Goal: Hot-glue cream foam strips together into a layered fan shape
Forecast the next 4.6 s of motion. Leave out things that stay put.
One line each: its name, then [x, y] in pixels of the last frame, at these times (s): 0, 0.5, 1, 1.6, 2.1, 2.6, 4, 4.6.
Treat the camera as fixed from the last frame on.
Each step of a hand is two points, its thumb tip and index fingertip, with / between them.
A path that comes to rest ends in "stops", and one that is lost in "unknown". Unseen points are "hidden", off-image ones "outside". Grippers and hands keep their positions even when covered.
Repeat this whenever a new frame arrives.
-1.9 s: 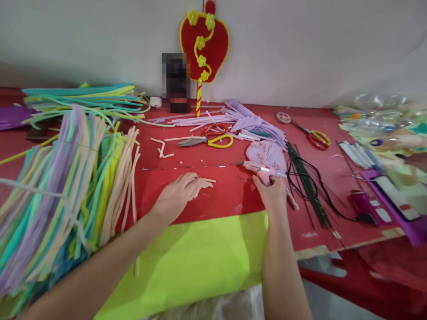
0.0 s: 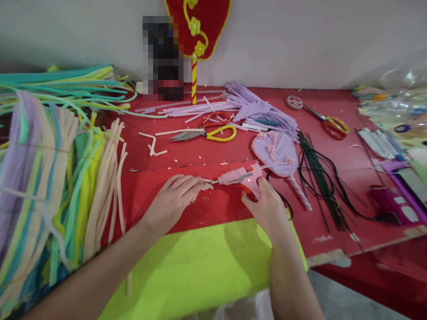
pink hot glue gun: [246, 178] [246, 178] [245, 178] [250, 176] [261, 169] stops
right hand: [245, 192]/[252, 187] [246, 192]/[251, 188] [245, 192]/[249, 188] [245, 190]/[256, 190] [258, 178]/[261, 178] [220, 187]/[216, 186] stops

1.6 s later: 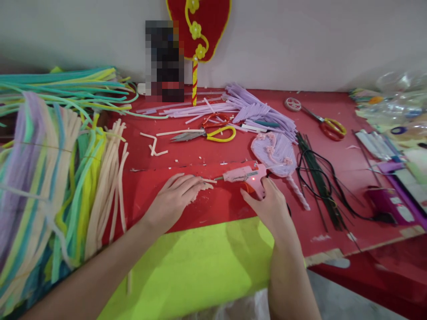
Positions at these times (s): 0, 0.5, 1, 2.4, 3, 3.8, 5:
pink hot glue gun: [250, 176] [260, 168] stops
right hand: [245, 189]/[255, 189] [257, 178]/[260, 178] [220, 187]/[216, 185] stops

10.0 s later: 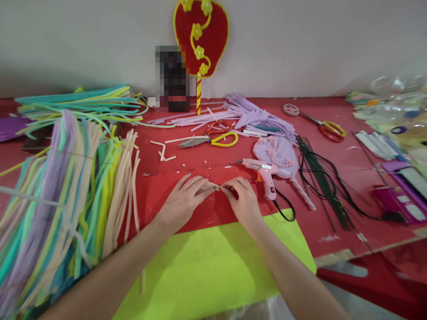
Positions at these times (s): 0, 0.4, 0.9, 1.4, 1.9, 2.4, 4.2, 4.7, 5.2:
cream fan-shaped strip piece: [207, 188] [197, 192] [198, 194] [198, 184] [171, 160] [164, 176] [145, 112] [133, 111] [97, 103]
yellow-handled scissors: [210, 140] [210, 140] [210, 140] [210, 140] [210, 140] [210, 140] [208, 139] [208, 128] [224, 126]
left hand: [198, 196]/[214, 189] [187, 181]/[194, 174] [194, 190]/[196, 181] [196, 184]/[192, 174] [173, 164]/[166, 163] [177, 177]/[174, 168] [160, 120]/[158, 114] [147, 117]/[146, 112] [120, 107]/[118, 102]
right hand: [224, 188]/[223, 188] [237, 181]/[232, 184] [247, 180]/[240, 181] [250, 180]/[241, 180] [212, 192]/[210, 178] [201, 169]/[199, 169] [211, 135]/[212, 127] [220, 130]/[216, 118] [222, 134]/[229, 129]

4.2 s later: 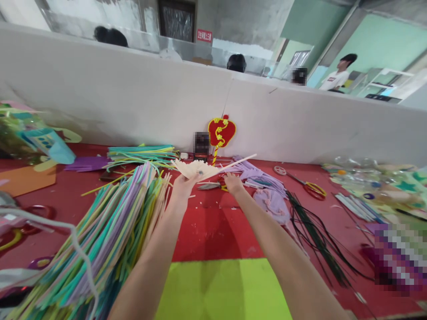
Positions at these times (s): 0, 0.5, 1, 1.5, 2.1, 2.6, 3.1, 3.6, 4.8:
cream fan-shaped strip piece: [195, 170] [190, 169] [178, 165] [189, 166] [198, 171] stops
yellow-handled scissors: [220, 186] [222, 178] [233, 180] [235, 185] [238, 192] [237, 191] [236, 190] [239, 188] [220, 191]
left hand: [202, 174]/[197, 169] [196, 172]/[192, 167] [186, 167]/[182, 163] [195, 169]/[189, 165] [203, 174]/[197, 170] [205, 175]/[200, 170] [203, 176]/[198, 171] [202, 176]/[198, 173] [206, 177]/[200, 173]
right hand: [222, 183]/[223, 178] [230, 181]/[227, 173] [232, 185]/[236, 182] unknown

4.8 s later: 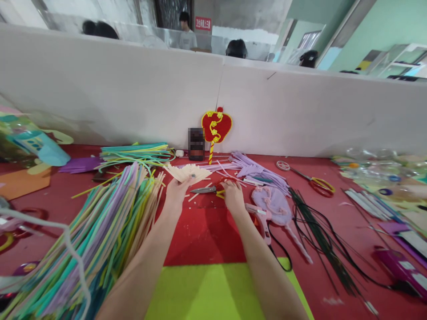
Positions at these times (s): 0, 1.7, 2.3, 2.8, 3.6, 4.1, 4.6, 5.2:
cream fan-shaped strip piece: [187, 173] [187, 174] [204, 216] [204, 219] stops
long cream strip: hidden hidden hidden hidden [155, 194] [161, 226] [180, 224] [189, 227]
left hand: [195, 176]/[191, 172] [194, 175]/[194, 175] [196, 230]/[196, 230] [155, 213]/[156, 212] [150, 205]/[148, 204] [193, 212]/[194, 210] [200, 223]/[201, 221] [203, 228]/[206, 225]

